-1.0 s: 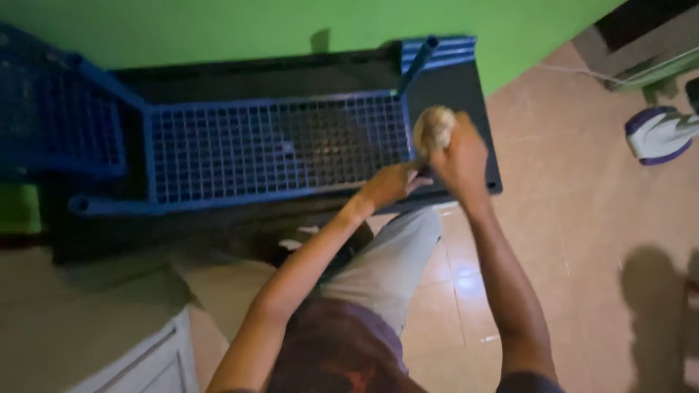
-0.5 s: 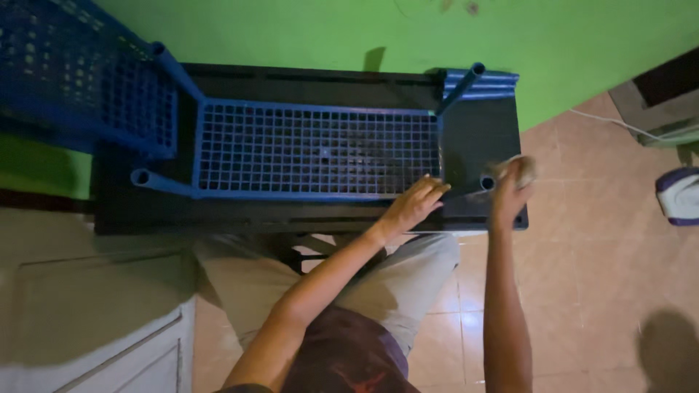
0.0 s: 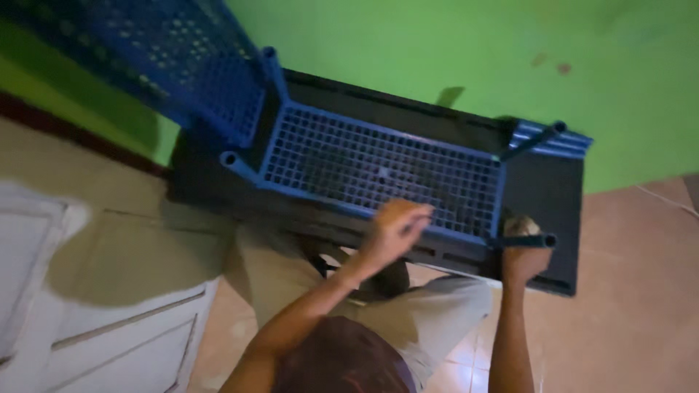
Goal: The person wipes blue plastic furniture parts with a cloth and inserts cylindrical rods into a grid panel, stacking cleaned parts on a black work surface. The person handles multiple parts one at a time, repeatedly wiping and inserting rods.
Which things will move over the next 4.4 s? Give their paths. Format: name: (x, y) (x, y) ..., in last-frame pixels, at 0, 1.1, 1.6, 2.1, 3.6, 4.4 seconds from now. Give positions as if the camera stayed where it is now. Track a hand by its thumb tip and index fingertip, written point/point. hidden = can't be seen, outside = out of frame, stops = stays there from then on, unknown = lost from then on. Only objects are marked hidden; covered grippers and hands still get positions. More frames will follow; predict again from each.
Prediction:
crumpled beige cloth: (522, 228) (509, 211) (512, 231) stops
blue plastic grid panel: (153, 60) hidden (326, 24) (420, 105) (412, 134) (411, 141)
right hand: (516, 225)/(524, 229) (504, 211)/(520, 210) (587, 200)/(582, 179) (596, 251)/(600, 229) (571, 236)/(559, 234) (559, 246)/(551, 245)

